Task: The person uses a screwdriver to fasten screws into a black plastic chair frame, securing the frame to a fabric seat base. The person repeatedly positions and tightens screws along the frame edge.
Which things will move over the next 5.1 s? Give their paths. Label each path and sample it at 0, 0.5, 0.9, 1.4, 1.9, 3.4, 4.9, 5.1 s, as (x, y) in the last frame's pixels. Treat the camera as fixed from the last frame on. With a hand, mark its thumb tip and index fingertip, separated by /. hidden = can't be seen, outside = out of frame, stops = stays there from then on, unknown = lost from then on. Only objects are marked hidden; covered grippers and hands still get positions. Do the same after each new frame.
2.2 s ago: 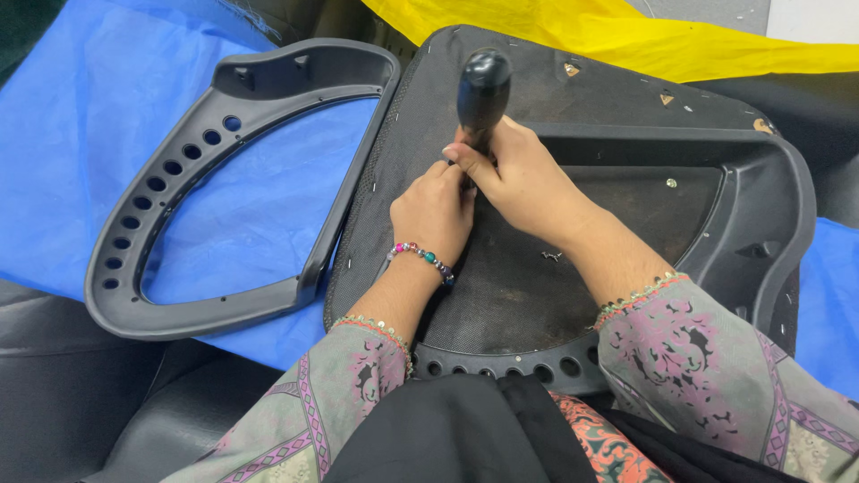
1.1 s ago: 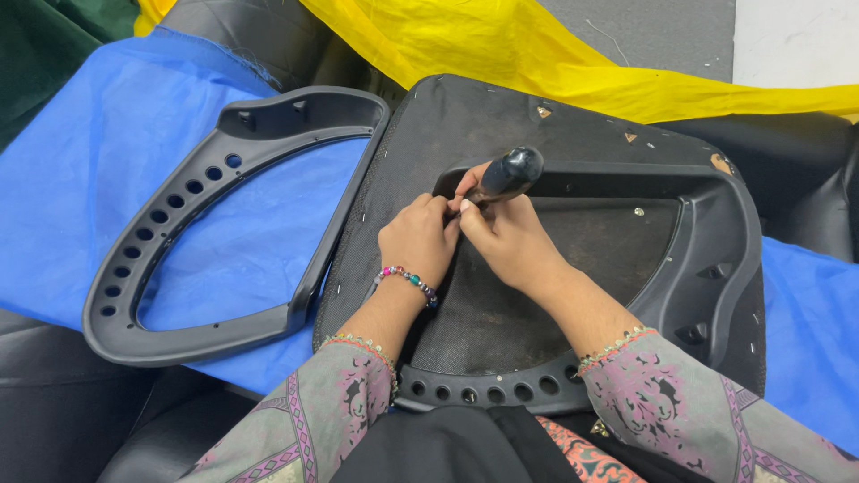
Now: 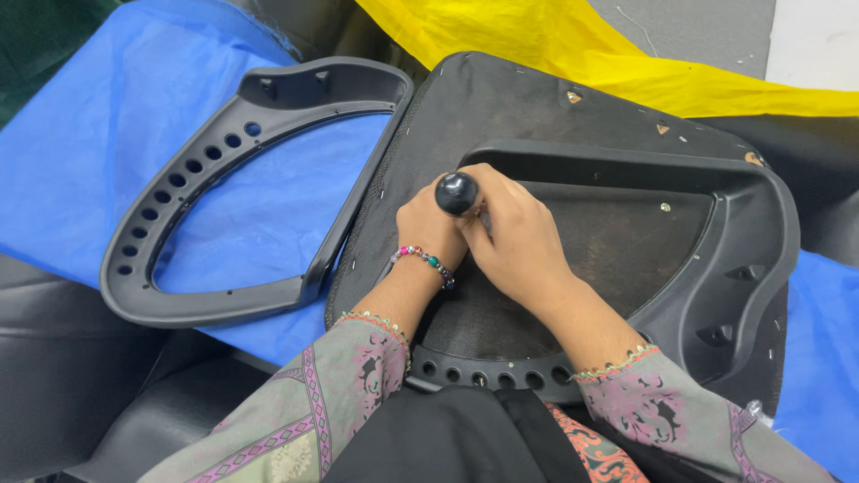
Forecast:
black-handled screwdriver: (458, 197) (595, 201) (556, 171) (544, 172) (546, 171) (565, 168) (520, 162) (549, 148)
right hand: (457, 211)/(464, 186) (545, 193)/(558, 176) (509, 185)/(518, 173) (497, 185)/(510, 174) (496, 182)/(509, 168) (507, 172)/(519, 166) (482, 181)/(496, 174) (506, 171)/(526, 155)

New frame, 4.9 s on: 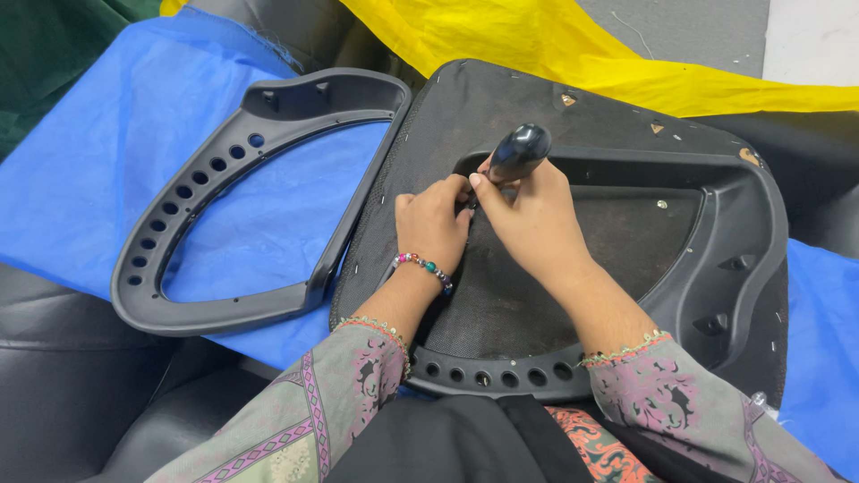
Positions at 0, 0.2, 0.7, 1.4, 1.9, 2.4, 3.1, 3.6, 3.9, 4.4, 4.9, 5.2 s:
black-handled screwdriver: (511, 161) (539, 147) (555, 157) (521, 158) (485, 135) (491, 139) (485, 133) (513, 121) (560, 131) (556, 130) (544, 131) (508, 142)
left hand: (470, 210)/(465, 191) (465, 209)/(450, 188) (451, 205)/(449, 191) (452, 203)/(454, 193) (466, 204)/(467, 196) (472, 201)/(469, 191) (471, 201)/(462, 200) (466, 210)/(465, 193) stops
right hand: (475, 181)/(488, 174) (498, 170)/(517, 155) (510, 174)/(529, 163) (485, 180)/(507, 165) (454, 163)/(485, 153) (467, 180)/(484, 160) (455, 172)/(481, 154) (486, 165)/(495, 144) (518, 155)/(527, 143) (515, 154)/(525, 143) (504, 161)/(513, 145) (483, 180)/(487, 157)

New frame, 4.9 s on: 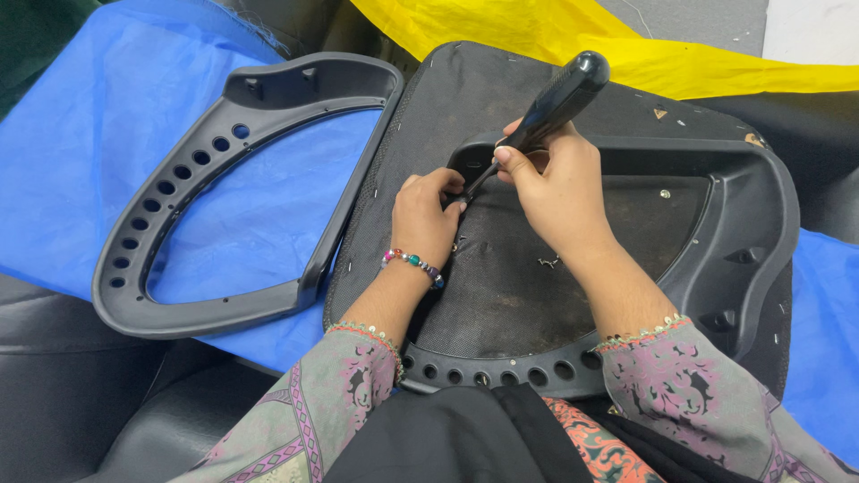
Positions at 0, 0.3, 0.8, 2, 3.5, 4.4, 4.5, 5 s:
black-handled screwdriver: (544, 118) (505, 132) (491, 133) (496, 125) (486, 127) (490, 112) (480, 109) (472, 114)
left hand: (462, 205)/(460, 181) (462, 202)/(463, 184) (468, 195)/(464, 187) (470, 185)/(466, 186) stops
right hand: (501, 151)/(511, 134) (480, 172)/(483, 147) (467, 170)/(477, 154) (470, 177)/(464, 164) (468, 166)/(463, 145) (456, 156)/(467, 145) (454, 155)/(463, 146) (458, 168)/(461, 153)

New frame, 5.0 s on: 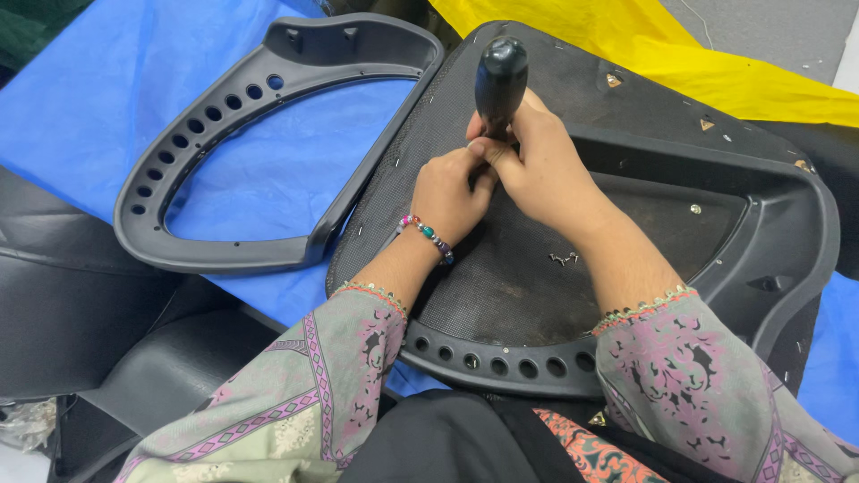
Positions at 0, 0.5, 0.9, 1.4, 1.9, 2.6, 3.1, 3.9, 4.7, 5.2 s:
black-handled screwdriver: (498, 94) (522, 109) (525, 106) (533, 113) (539, 113) (519, 114) (495, 125) (553, 141) (604, 156) (582, 148)
left hand: (492, 168)/(484, 160) (496, 168)/(495, 160) (499, 169)/(496, 161) (502, 170)/(495, 153) (506, 173)/(495, 168) (496, 172)/(486, 169) (492, 176)/(483, 177) (488, 180)/(490, 170) (485, 188)/(490, 178) (491, 192)/(493, 176)
right hand: (476, 147)/(481, 132) (485, 139)/(508, 131) (487, 139)/(525, 124) (493, 146)/(523, 133) (511, 152)/(514, 133) (484, 146)/(527, 104) (477, 158)/(508, 114) (507, 153)/(529, 138) (550, 163)/(581, 145) (535, 163)/(566, 145)

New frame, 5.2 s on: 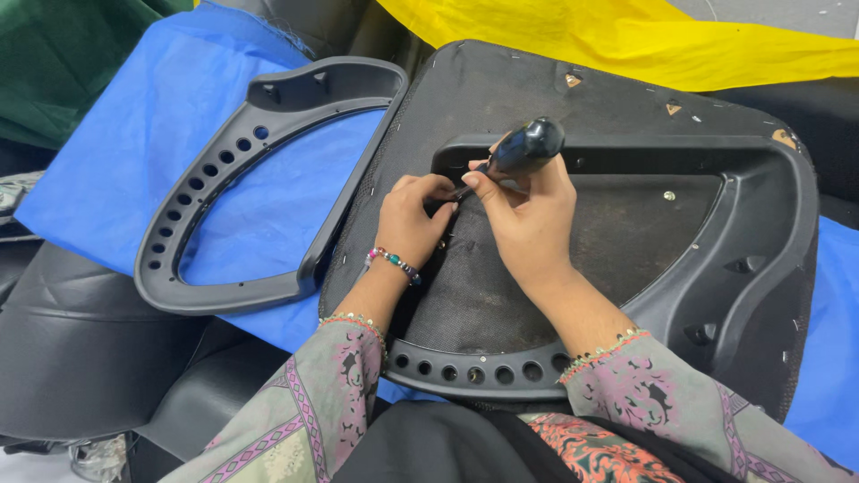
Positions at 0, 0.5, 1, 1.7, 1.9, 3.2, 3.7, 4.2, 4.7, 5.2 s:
black-handled screwdriver: (513, 157) (505, 164) (488, 158) (445, 142) (450, 145) (457, 130) (448, 129) (470, 148) (494, 132) (449, 145)
right hand: (471, 177)/(497, 156) (466, 187)/(490, 161) (450, 181)/(476, 165) (428, 178)/(447, 157) (428, 177)/(447, 155) (441, 180)/(438, 161) (439, 168)/(451, 149) (431, 175)/(449, 159) (468, 160)/(479, 133) (416, 172)/(452, 146)

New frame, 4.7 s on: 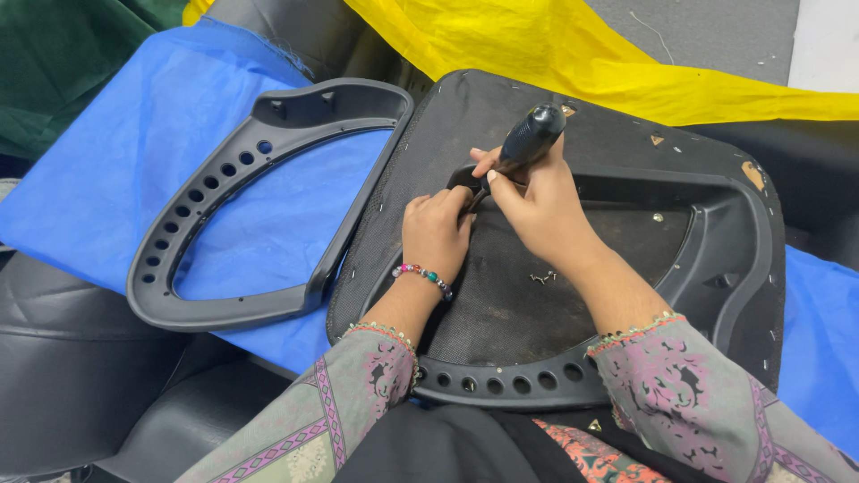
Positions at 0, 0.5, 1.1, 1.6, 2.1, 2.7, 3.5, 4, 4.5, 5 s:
black-handled screwdriver: (521, 148) (480, 158) (535, 153) (590, 205) (556, 190) (536, 179) (507, 176) (507, 151) (509, 154) (523, 142)
right hand: (495, 173)/(506, 148) (447, 183)/(483, 159) (504, 169)/(541, 137) (555, 209)/(606, 179) (521, 196)/(564, 162) (499, 186)/(544, 153) (470, 192)/(508, 143) (480, 179)/(502, 135) (475, 176)/(497, 160) (491, 162)/(511, 144)

